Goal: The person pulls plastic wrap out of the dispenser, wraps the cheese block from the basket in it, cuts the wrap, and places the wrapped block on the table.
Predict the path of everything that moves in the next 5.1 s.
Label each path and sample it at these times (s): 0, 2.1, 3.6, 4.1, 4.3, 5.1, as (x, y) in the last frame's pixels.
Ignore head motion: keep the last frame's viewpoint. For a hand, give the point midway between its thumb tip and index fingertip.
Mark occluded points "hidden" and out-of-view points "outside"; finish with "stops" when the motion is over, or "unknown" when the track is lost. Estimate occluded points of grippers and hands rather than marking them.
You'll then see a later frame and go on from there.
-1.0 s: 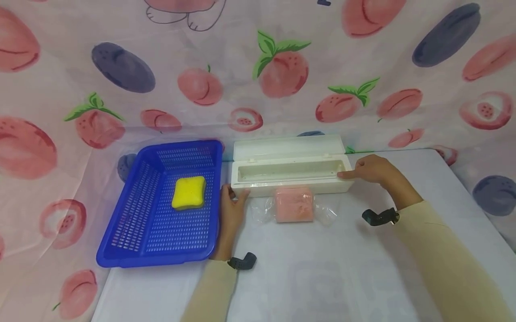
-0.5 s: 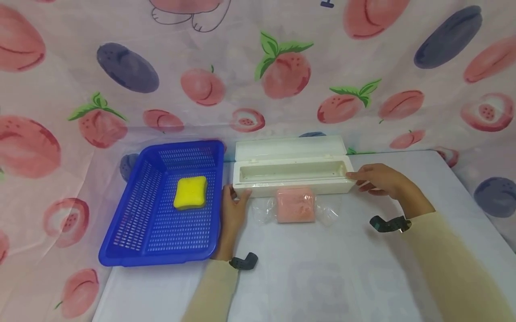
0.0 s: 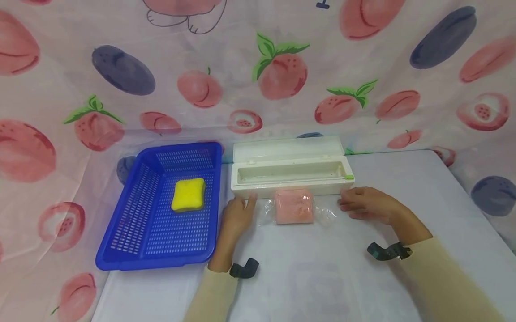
pink block in plastic wrap: (294, 207) (294, 207) (294, 207) (294, 207) (299, 241) (300, 243)
left hand: (252, 197) (274, 271) (277, 242) (283, 262) (286, 267) (286, 243)
right hand: (341, 196) (340, 205) (321, 223) (319, 253) (315, 263) (314, 246)

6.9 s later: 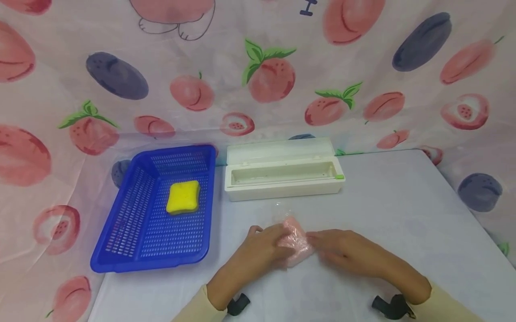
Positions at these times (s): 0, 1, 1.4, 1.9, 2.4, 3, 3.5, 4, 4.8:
left hand: (294, 254) (290, 239) (290, 239) (290, 238) (281, 264) (283, 248) (281, 238) (289, 256) (282, 241)
right hand: (314, 246) (309, 256) (300, 272) (292, 268) (297, 255) (292, 240) (294, 252) (293, 247) (294, 239)

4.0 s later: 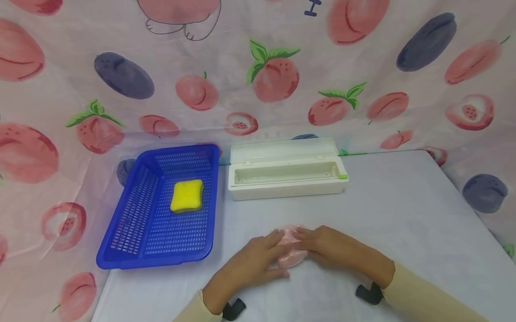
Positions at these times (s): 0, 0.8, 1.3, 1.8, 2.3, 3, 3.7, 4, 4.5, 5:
pink block in plastic wrap: (291, 246) (295, 250) (293, 246) (319, 237) (366, 210) (388, 201) (388, 203) (390, 198) stops
left hand: (291, 256) (285, 240) (289, 235) (312, 229) (356, 214) (379, 215) (376, 219) (360, 231) (277, 193) (250, 187)
right hand: (296, 247) (297, 238) (302, 233) (328, 226) (380, 204) (404, 199) (405, 198) (411, 192) (333, 179) (310, 183)

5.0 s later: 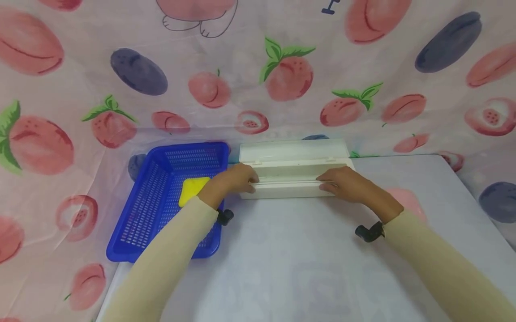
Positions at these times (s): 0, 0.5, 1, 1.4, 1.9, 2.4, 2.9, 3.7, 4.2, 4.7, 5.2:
clear plastic wrap sheet: hidden (290, 181) (288, 176) (287, 173) (284, 173) (282, 172) (279, 172) (288, 170) (290, 168) (291, 172) (292, 178)
left hand: (258, 186) (258, 182) (257, 176) (256, 170) (255, 165) (255, 162) (254, 159) (253, 162) (250, 165) (244, 172) (244, 182)
right hand: (320, 185) (321, 181) (320, 181) (321, 180) (315, 177) (313, 175) (303, 173) (335, 175) (337, 167) (341, 169) (345, 177)

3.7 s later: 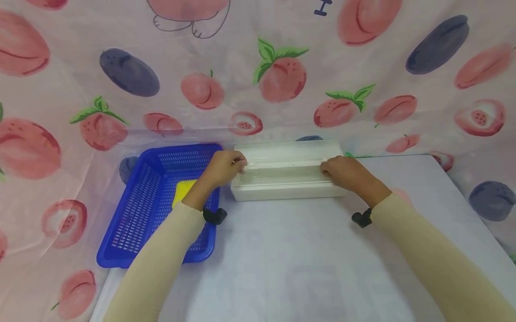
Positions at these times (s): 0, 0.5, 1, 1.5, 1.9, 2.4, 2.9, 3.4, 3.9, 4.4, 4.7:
clear plastic wrap sheet: (283, 171) (284, 169) (285, 173) (287, 179) (287, 183) (288, 185) (288, 185) (289, 197) (293, 216) (294, 223) (293, 223)
left hand: (247, 164) (244, 167) (238, 173) (238, 183) (240, 196) (242, 199) (241, 199) (237, 213) (237, 237) (233, 253) (230, 254)
right hand: (329, 175) (331, 168) (335, 170) (340, 178) (342, 184) (342, 183) (342, 179) (353, 196) (365, 227) (371, 237) (372, 235)

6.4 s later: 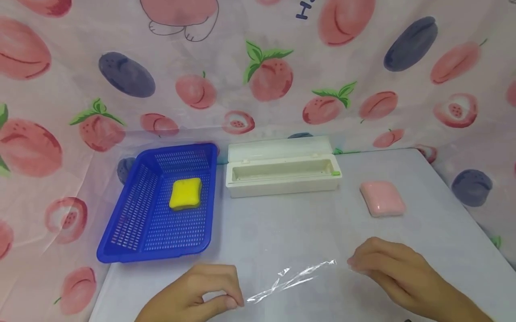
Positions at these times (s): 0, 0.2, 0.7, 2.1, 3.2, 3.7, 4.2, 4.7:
yellow cheese block: (185, 193) (185, 193) (185, 193) (185, 193) (185, 193) (185, 193) (186, 193) (178, 185)
left hand: (241, 300) (243, 317) (252, 311) (259, 274) (179, 171) (177, 184) (178, 189) (170, 180)
right hand: (358, 272) (346, 288) (332, 292) (324, 257) stops

